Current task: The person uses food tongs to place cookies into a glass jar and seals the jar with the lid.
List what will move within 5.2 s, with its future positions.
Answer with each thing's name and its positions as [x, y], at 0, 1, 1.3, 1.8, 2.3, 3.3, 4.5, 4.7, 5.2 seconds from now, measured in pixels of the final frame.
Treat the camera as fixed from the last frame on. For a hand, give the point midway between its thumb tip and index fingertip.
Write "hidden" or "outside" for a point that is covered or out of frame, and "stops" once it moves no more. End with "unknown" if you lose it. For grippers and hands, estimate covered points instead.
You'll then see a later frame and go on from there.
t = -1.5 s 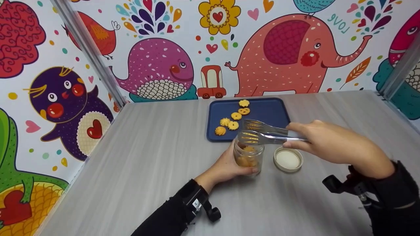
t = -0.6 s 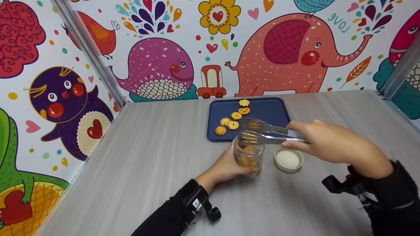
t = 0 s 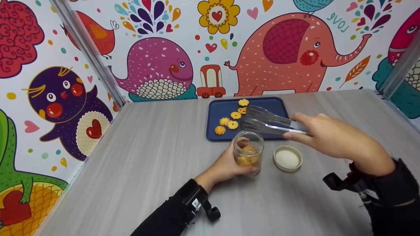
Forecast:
metal food tongs: [276, 124] [284, 114] [279, 112] [265, 100] [255, 99] [251, 103] [262, 96] [264, 96] [269, 102]
flower-shaped cookie: [243, 102] [243, 102] [243, 102] [243, 102] [243, 102] [244, 102] [251, 92] [251, 91] [251, 96]
right hand: [286, 135] [293, 125] [287, 124] [272, 111] [263, 112] [258, 117] [269, 106] [271, 106] [276, 115]

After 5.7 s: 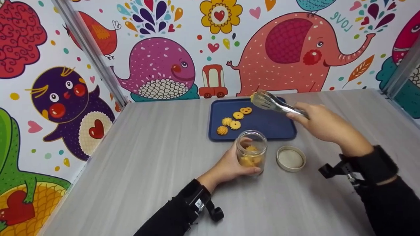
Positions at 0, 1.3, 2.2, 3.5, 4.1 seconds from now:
metal food tongs: [279, 106] [281, 131] [280, 133] [288, 115] [289, 118]
flower-shaped cookie: [256, 99] [251, 132] [251, 134] [251, 150] [251, 150]
right hand: [288, 120] [296, 144] [292, 145] [299, 128] [297, 127]

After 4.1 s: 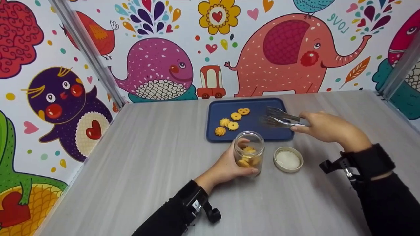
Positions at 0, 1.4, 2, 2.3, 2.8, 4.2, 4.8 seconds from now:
metal food tongs: [287, 119] [255, 111] [255, 113] [256, 113] [263, 110] [272, 115] [271, 129]
pretzel-shaped cookie: [243, 111] [243, 111] [246, 112] [248, 112] [252, 108] [253, 110] [249, 124]
right hand: [294, 128] [262, 118] [261, 121] [262, 121] [270, 120] [282, 132] [282, 144]

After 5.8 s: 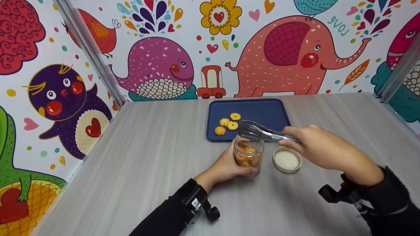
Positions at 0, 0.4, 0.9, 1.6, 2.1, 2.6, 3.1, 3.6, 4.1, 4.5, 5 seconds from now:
metal food tongs: [268, 134] [270, 125] [278, 115] [264, 116] [252, 111] [248, 115] [248, 115] [249, 116] [250, 115] [255, 110] [261, 108]
round ring cookie: [235, 117] [235, 117] [235, 117] [235, 117] [235, 117] [235, 117] [237, 115] [238, 116] [238, 115] [241, 109] [245, 104]
right hand: [281, 149] [281, 141] [285, 131] [272, 126] [261, 119] [256, 122] [256, 123] [255, 122] [257, 122] [262, 117] [269, 117]

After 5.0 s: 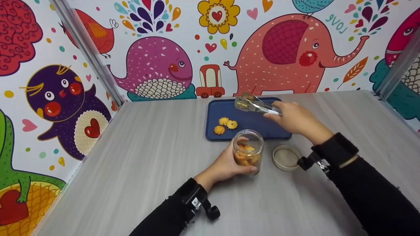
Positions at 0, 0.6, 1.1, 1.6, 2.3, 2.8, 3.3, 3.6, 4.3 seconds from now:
metal food tongs: [260, 106] [269, 111] [276, 117] [277, 119] [275, 132] [274, 134] [274, 134] [275, 133] [275, 113]
round ring cookie: [243, 103] [247, 105] [250, 113] [250, 115] [249, 131] [249, 132] [248, 149] stops
right hand: [268, 115] [276, 122] [285, 128] [287, 131] [284, 142] [284, 144] [284, 145] [285, 144] [283, 125]

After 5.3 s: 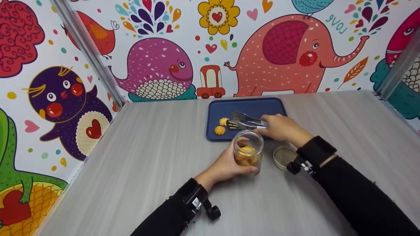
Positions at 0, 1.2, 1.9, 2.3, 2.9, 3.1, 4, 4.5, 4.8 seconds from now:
metal food tongs: [249, 123] [252, 125] [272, 123] [275, 120] [283, 108] [282, 107] [287, 104] [281, 119] [277, 130]
scalloped ring cookie: [232, 125] [240, 125] [259, 121] [263, 118] [267, 105] [266, 103] [261, 99] [253, 116] [250, 130]
right hand: [258, 129] [261, 131] [280, 130] [283, 128] [291, 119] [291, 117] [295, 116] [291, 128] [287, 139]

